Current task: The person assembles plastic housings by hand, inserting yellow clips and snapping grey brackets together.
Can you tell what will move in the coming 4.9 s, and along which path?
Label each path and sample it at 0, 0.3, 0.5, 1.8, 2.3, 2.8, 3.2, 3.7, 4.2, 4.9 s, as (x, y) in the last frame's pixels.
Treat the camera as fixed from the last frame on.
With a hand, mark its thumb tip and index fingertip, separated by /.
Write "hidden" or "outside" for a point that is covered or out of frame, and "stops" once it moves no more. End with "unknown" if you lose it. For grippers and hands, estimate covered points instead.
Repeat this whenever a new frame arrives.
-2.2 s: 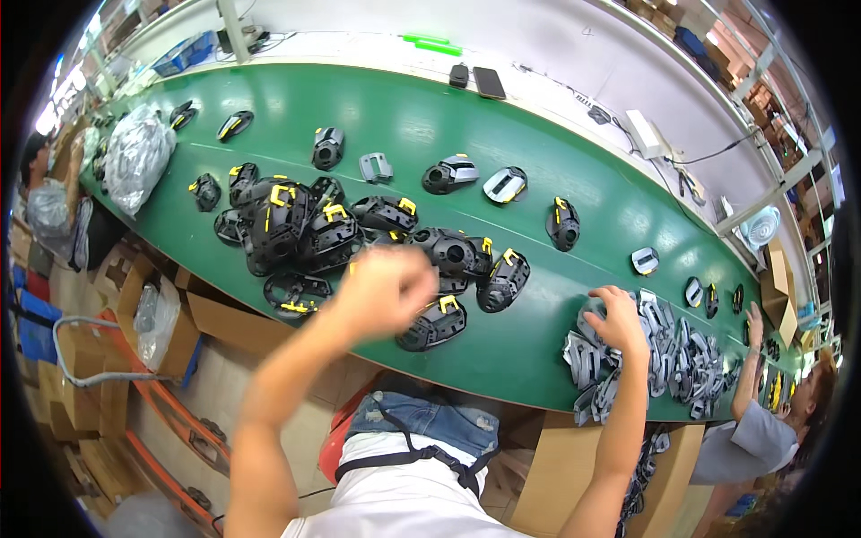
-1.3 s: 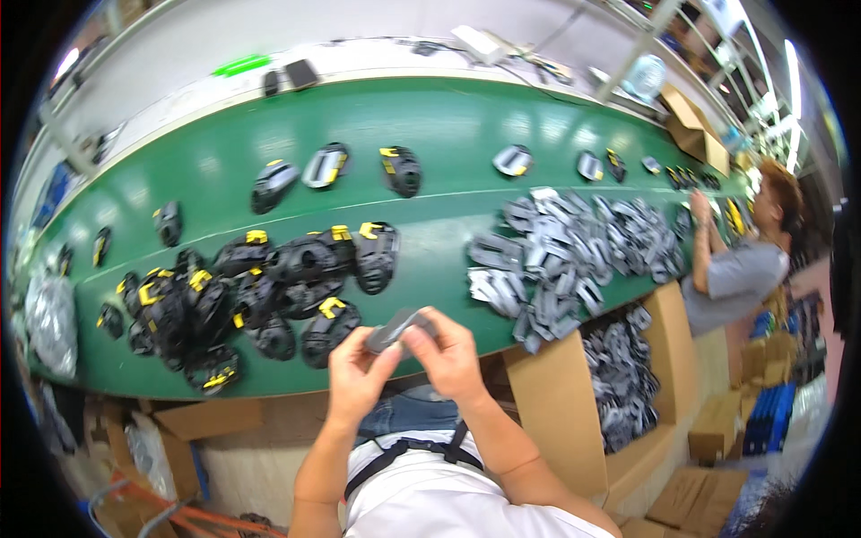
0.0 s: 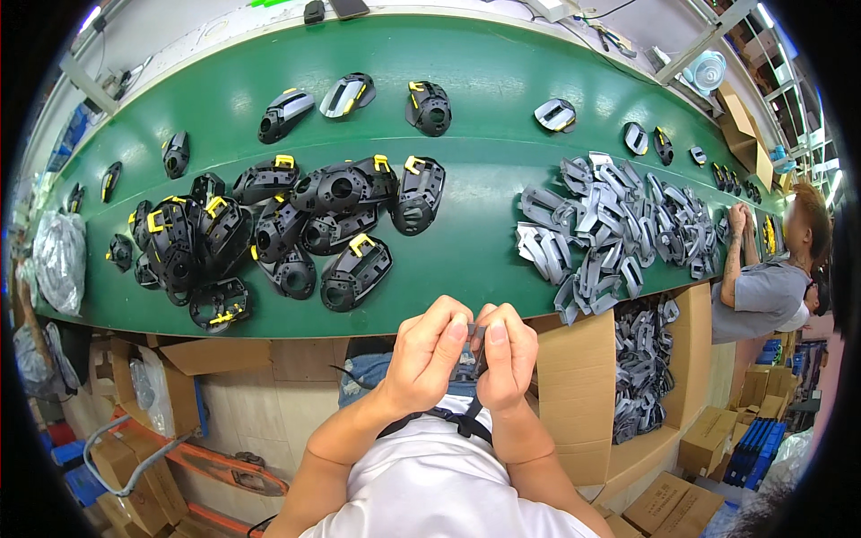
grey slotted plastic cover: (472, 343) (469, 345) (467, 349) (523, 283) (483, 272) (482, 327) (477, 343) (468, 298) (469, 289) (467, 301)
black housing with yellow clip: (429, 108) (429, 108) (429, 108) (433, 93) (476, 282) (473, 326) (479, 344) (461, 304) (448, 295) (442, 304)
left hand: (465, 319)/(466, 333) (466, 321)/(465, 337) (463, 323)/(461, 338) (441, 115)/(413, 83) (471, 283)/(468, 240) (478, 331)/(466, 301) (477, 341)/(465, 323) (457, 293)/(452, 284) (460, 282)/(449, 270) (438, 267)/(450, 273)
right hand: (497, 317)/(485, 342) (484, 320)/(481, 343) (481, 321)/(479, 342) (550, 311)/(548, 289) (511, 299)/(509, 282) (495, 321)/(505, 300) (487, 343)/(492, 318) (480, 339)/(508, 307) (474, 320)/(504, 278) (474, 321)/(492, 300)

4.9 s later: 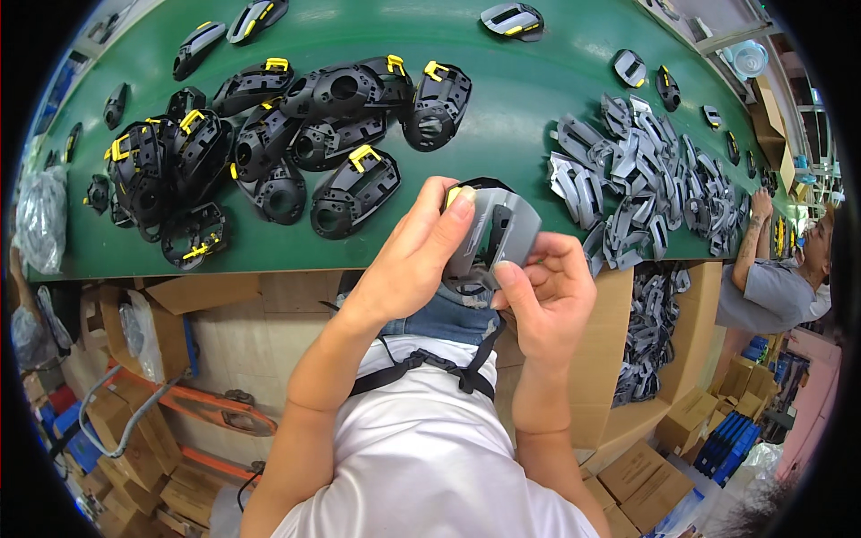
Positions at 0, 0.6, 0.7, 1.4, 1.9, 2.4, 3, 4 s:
grey slotted plastic cover: (492, 235) (506, 247) (508, 262) (502, 268) (501, 179) (489, 196) (481, 268) (455, 275)
black housing with yellow clip: (480, 239) (495, 248) (500, 256) (496, 267) (493, 195) (509, 255) (477, 310) (483, 309)
left hand: (463, 190)/(472, 199) (503, 260)/(486, 224) (506, 277)/(493, 238) (500, 269)/(488, 246) (508, 180)/(491, 174) (480, 240)/(478, 213) (473, 265)/(494, 263) (456, 289)/(483, 266)
right hand: (499, 261)/(521, 238) (506, 275)/(525, 223) (507, 287)/(523, 237) (515, 264)/(513, 241) (491, 260)/(560, 182) (528, 258)/(497, 235) (501, 282)/(525, 287) (516, 266)/(544, 278)

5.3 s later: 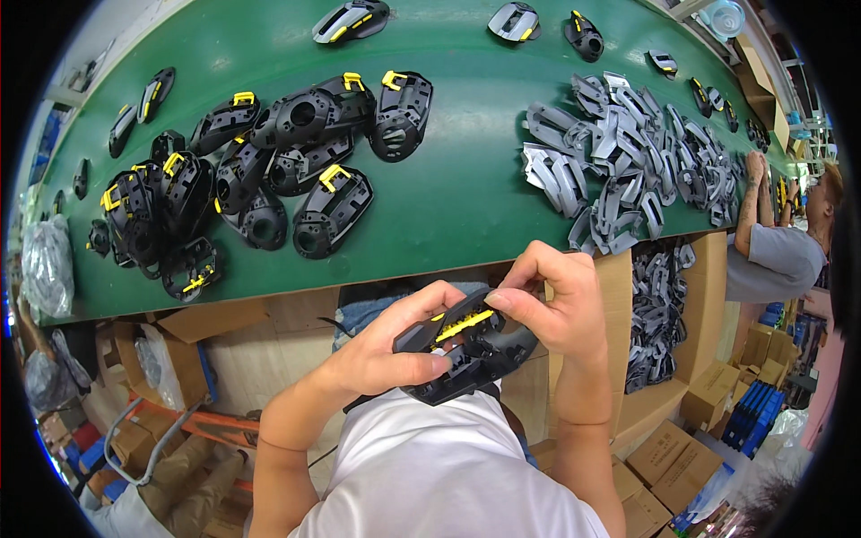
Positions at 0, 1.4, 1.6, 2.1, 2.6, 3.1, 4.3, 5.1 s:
grey slotted plastic cover: (428, 331) hidden hidden hidden hidden outside (278, 6) (278, 6)
black housing with yellow clip: (467, 348) (476, 283) (458, 275) (435, 270) (361, 243) outside (270, 14) (270, 14)
grey slotted plastic cover: hidden hidden hidden hidden hidden hidden (486, 234) (475, 271)
left hand: (448, 368)/(474, 317) (458, 280)/(449, 246) (453, 278)/(441, 256) (437, 257)/(436, 251) (428, 228)/(415, 182) outside (480, 207)/(474, 207) (476, 259)/(472, 258)
right hand: (488, 295)/(516, 292) (478, 284)/(490, 237) (480, 279)/(481, 236) (459, 285)/(469, 235) (456, 247)/(463, 202) (484, 221)/(518, 162) (497, 213)/(494, 202) (479, 265)/(482, 271)

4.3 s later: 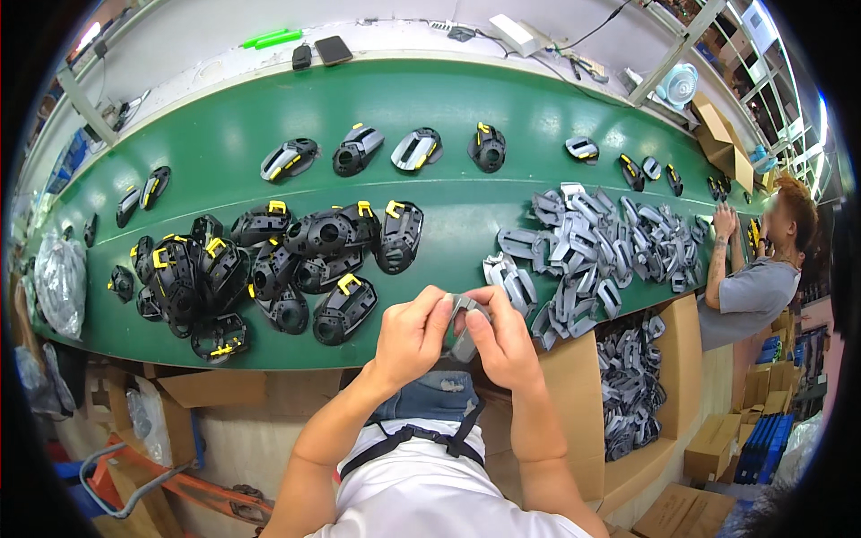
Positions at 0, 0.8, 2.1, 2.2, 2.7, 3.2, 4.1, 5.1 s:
grey slotted plastic cover: (463, 327) (455, 354) (467, 377) (464, 365) (459, 362) (458, 356) (473, 325) (517, 322)
left hand: (457, 307)/(454, 307) (456, 345)/(453, 344) (462, 342)/(466, 347) (456, 348)/(461, 354) (457, 344)/(459, 350) (450, 336)/(456, 345) (467, 307)/(467, 317) (455, 169)/(430, 152)
right hand: (470, 311)/(469, 304) (458, 349)/(460, 353) (484, 350)/(478, 365) (481, 347)/(473, 364) (472, 335)/(468, 353) (474, 336)/(467, 355) (490, 319)/(483, 305) (534, 318)/(539, 299)

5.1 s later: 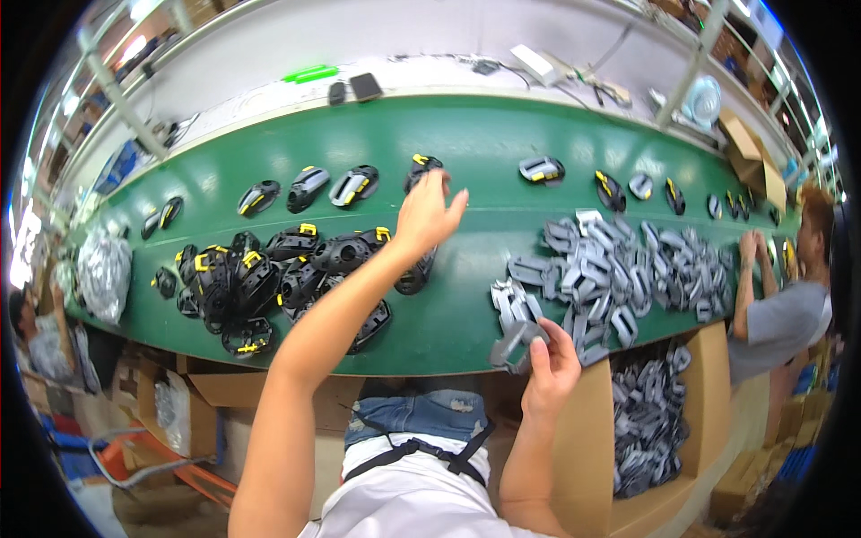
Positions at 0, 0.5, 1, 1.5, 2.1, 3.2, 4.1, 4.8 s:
grey slotted plastic cover: (518, 346) (534, 348) (455, 351) (453, 361) (456, 362) (462, 351) (486, 341) (479, 344)
black housing with yellow clip: (426, 174) (476, 201) (433, 335) (431, 346) (430, 349) (428, 346) (434, 355) (424, 350)
left hand: (467, 200)/(445, 185) (496, 226)/(467, 189) (434, 341)/(453, 319) (452, 366)/(449, 339) (454, 360)/(440, 341) (454, 354)/(452, 344) (472, 345)/(459, 333) (469, 345)/(466, 332)
right hand: (534, 342)/(541, 325) (550, 351)/(560, 332) (473, 352)/(482, 327) (464, 353)/(478, 322) (473, 367)/(486, 348) (466, 367)/(473, 342) (490, 361)/(504, 318) (478, 362)/(483, 333)

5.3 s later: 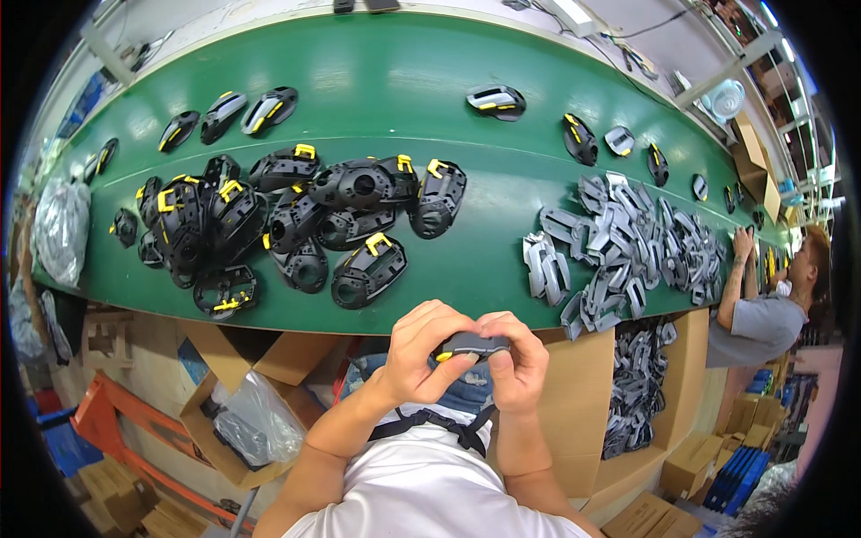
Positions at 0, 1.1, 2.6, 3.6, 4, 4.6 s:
grey slotted plastic cover: (472, 346) (481, 300) (462, 346) hidden hidden hidden
black housing with yellow clip: (465, 348) (471, 307) (475, 318) (454, 313) (482, 334) (468, 325)
left hand: (480, 353)/(473, 325) (477, 290)/(474, 279) (454, 314)/(459, 295) (437, 305)/(444, 289) (466, 321)/(468, 319) (448, 312)/(455, 315)
right hand: (488, 347)/(486, 332) (478, 340)/(488, 295) (485, 344)/(502, 309) (478, 334)/(481, 317) (510, 350)/(493, 329) (499, 348)/(487, 317)

